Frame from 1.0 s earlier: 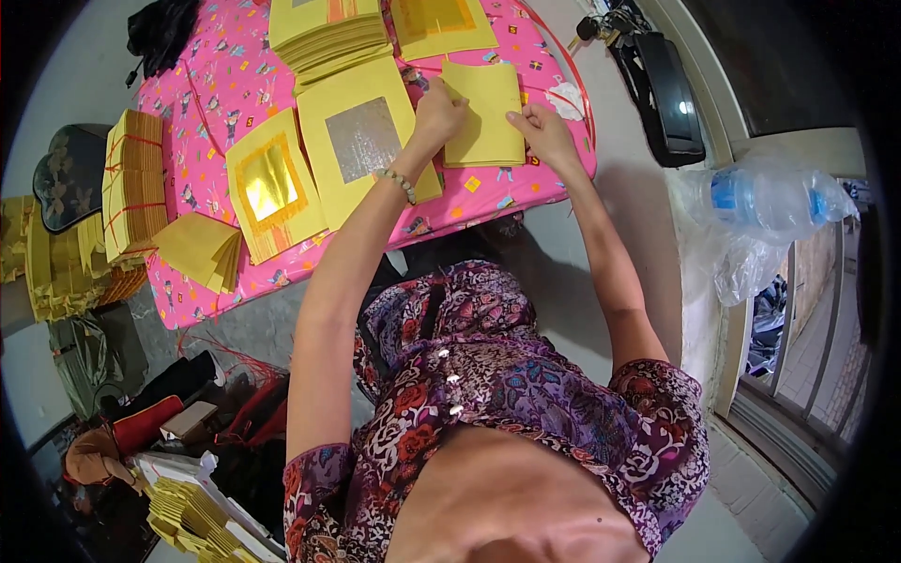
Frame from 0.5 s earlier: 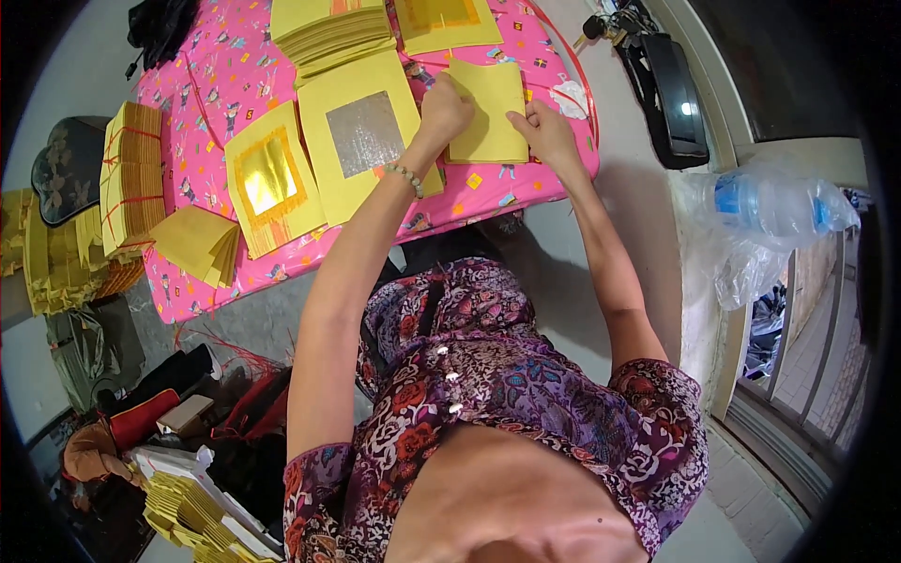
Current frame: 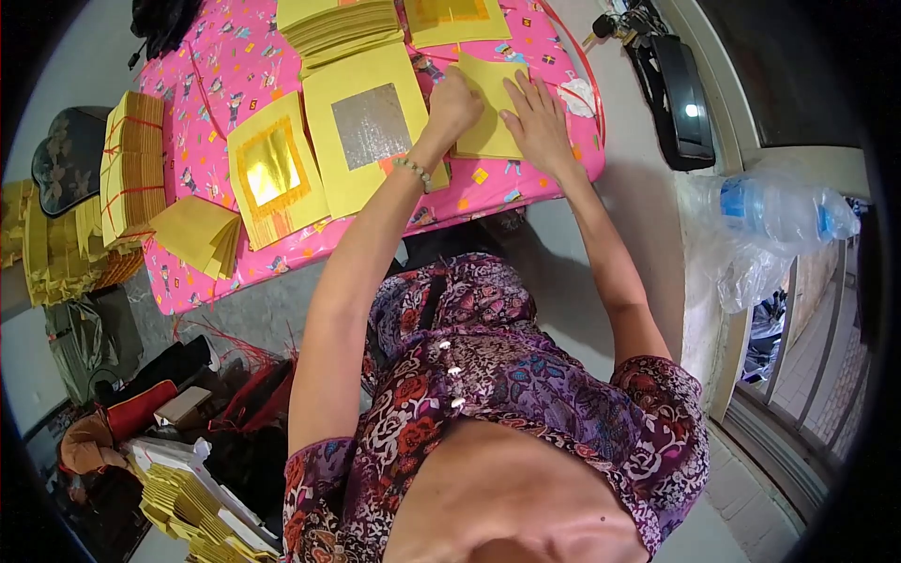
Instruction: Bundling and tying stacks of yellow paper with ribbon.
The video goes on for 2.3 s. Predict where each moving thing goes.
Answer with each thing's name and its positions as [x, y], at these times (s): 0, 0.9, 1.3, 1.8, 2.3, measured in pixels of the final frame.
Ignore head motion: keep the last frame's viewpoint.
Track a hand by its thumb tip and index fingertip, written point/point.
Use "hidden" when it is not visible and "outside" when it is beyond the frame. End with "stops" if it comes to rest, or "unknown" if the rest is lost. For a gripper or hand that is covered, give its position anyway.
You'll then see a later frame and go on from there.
left hand: [475, 96]/[454, 79] [397, 204]/[386, 171] [391, 203]/[386, 180] stops
right hand: [508, 113]/[513, 82] [450, 184]/[440, 152] [445, 186]/[437, 159] [443, 186]/[436, 158] [440, 180]/[441, 169]

